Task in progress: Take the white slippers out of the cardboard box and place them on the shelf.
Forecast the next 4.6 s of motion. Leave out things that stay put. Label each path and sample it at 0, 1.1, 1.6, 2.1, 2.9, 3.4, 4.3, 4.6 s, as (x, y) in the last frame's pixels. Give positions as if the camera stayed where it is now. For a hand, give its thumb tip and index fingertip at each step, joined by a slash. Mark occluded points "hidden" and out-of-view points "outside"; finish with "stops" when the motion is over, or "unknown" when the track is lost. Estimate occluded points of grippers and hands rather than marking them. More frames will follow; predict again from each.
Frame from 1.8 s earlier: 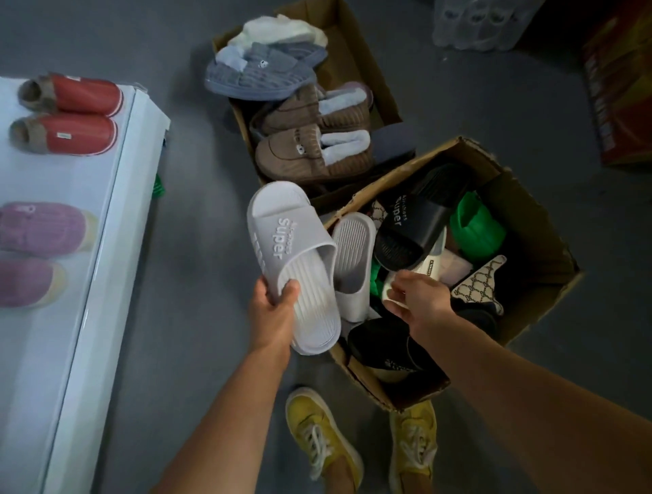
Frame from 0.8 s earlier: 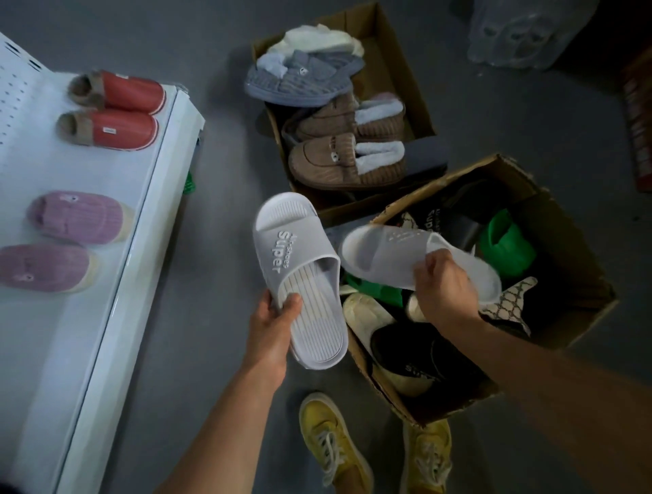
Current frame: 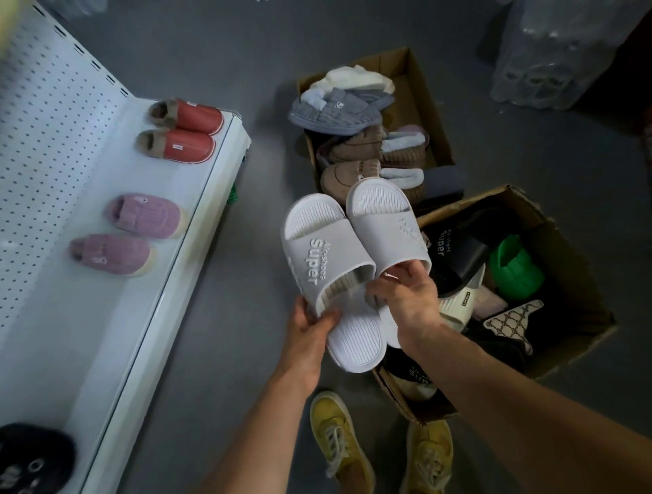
white Super slide slipper: (332, 280) (381, 349) hidden outside outside (19, 41) outside outside
white Super slide slipper: (389, 244) hidden hidden hidden outside outside outside outside

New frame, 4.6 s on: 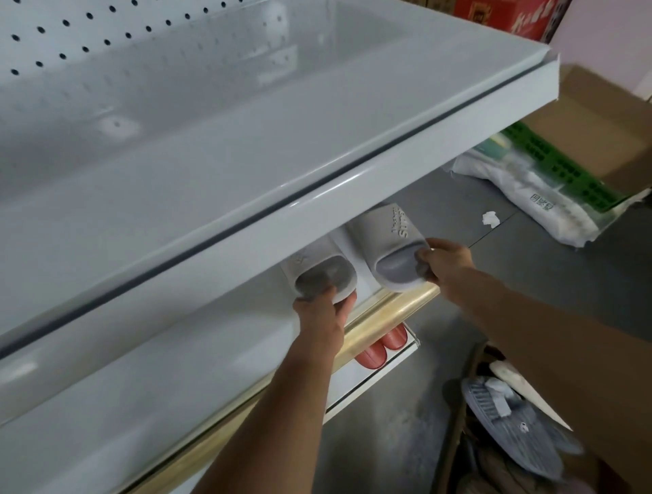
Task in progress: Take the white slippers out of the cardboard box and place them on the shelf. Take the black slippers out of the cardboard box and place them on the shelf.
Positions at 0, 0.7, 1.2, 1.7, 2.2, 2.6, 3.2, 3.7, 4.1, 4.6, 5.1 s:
white Super slide slipper: (318, 267) (330, 256) (318, 246) stops
left hand: (323, 281)/(320, 290) (342, 289)/(343, 292) (348, 369)/(357, 372) outside outside outside outside outside outside outside outside
right hand: (420, 261)/(418, 245) (426, 243)/(427, 230) (435, 370)/(415, 354) outside outside outside outside outside outside outside outside

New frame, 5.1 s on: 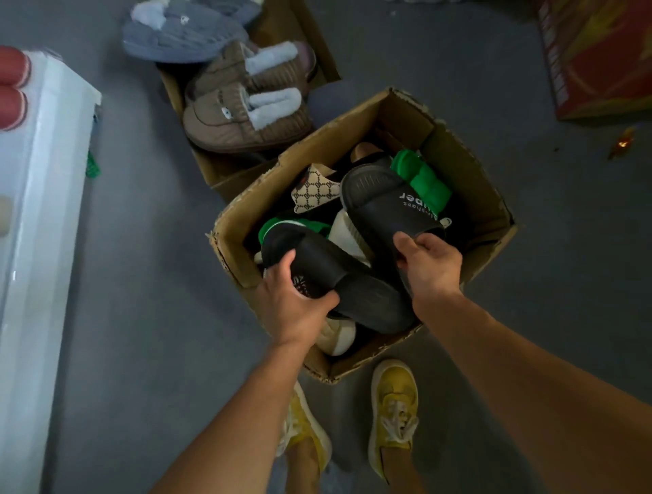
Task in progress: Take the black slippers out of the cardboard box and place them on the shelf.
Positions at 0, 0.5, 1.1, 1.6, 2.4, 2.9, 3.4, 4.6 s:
black Super slide slipper: (393, 216) (384, 196) (379, 190) (290, 139) hidden hidden hidden outside
black Super slide slipper: (331, 275) (328, 260) (337, 268) (346, 314) hidden hidden hidden outside
left hand: (337, 291)/(294, 251) (342, 257)/(300, 195) (290, 226)/(250, 207) (98, 242)/(114, 222) unknown
right hand: (397, 236)/(403, 251) (362, 257)/(367, 225) (384, 249)/(377, 222) (399, 228)/(316, 192) unknown

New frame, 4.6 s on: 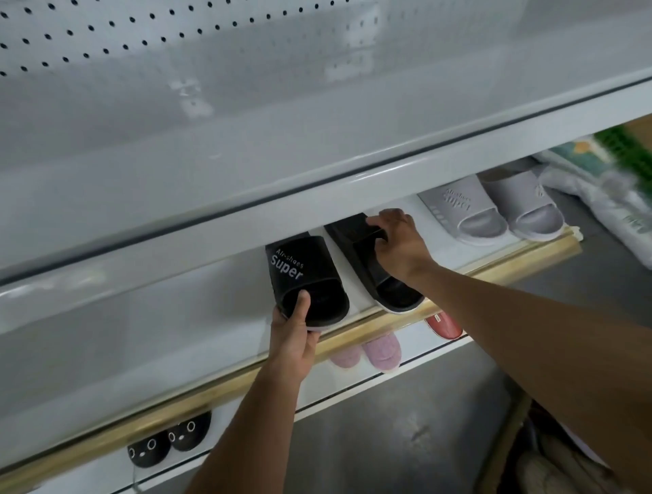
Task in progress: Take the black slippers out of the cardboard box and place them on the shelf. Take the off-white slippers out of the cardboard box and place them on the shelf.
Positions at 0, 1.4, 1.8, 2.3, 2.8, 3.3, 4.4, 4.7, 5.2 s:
black Super slide slipper: (305, 275) (313, 241) stops
black Super slide slipper: (373, 260) (359, 231) stops
left hand: (310, 291)/(300, 288) outside outside outside outside outside outside outside outside
right hand: (385, 239)/(370, 215) outside outside outside outside outside outside outside outside

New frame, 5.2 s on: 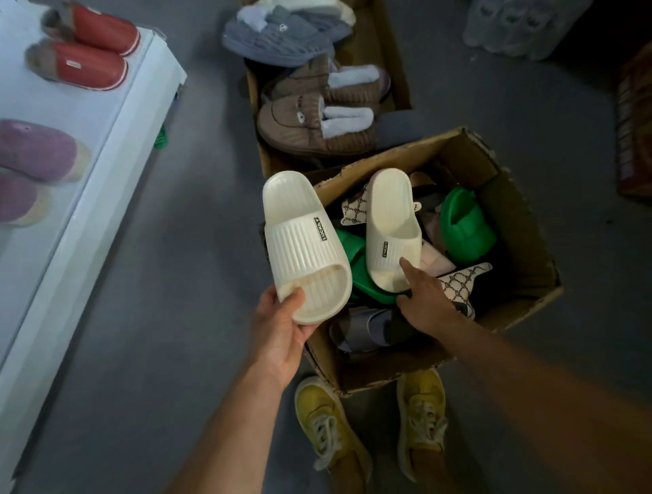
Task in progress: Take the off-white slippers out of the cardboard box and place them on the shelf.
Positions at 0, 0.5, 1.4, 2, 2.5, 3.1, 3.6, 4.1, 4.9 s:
off-white ribbed slide slipper: (306, 247) (378, 231) (454, 231) (432, 143) hidden hidden hidden hidden hidden
off-white ribbed slide slipper: (392, 230) (416, 217) (393, 227) (312, 152) hidden hidden hidden hidden hidden
left hand: (306, 292)/(298, 276) (375, 273)/(361, 257) (399, 272)/(377, 260) (317, 229)/(302, 205) unknown
right hand: (401, 297)/(404, 258) (401, 286)/(389, 274) (471, 273)/(474, 261) (493, 206)/(484, 185) unknown

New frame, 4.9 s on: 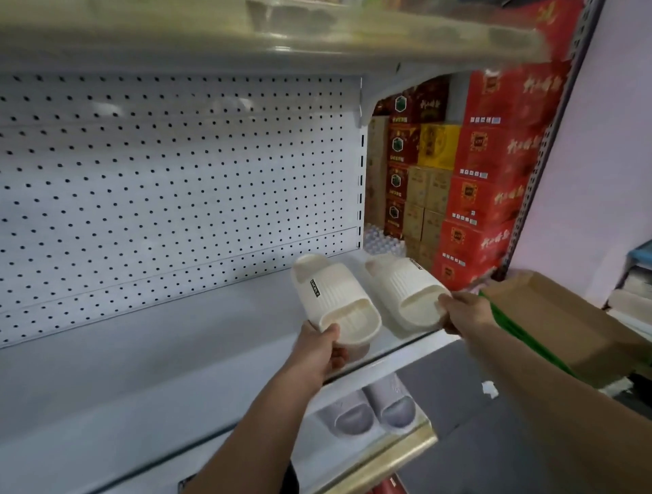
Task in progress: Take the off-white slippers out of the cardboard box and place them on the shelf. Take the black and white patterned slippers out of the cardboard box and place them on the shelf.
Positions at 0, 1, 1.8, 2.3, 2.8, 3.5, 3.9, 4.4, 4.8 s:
off-white ribbed slide slipper: (335, 298) (351, 296) (351, 296) hidden hidden hidden hidden hidden hidden
left hand: (335, 326)/(331, 325) (335, 350)/(337, 348) outside outside outside outside outside outside outside
right hand: (443, 301)/(439, 306) (435, 345)/(439, 321) outside unknown

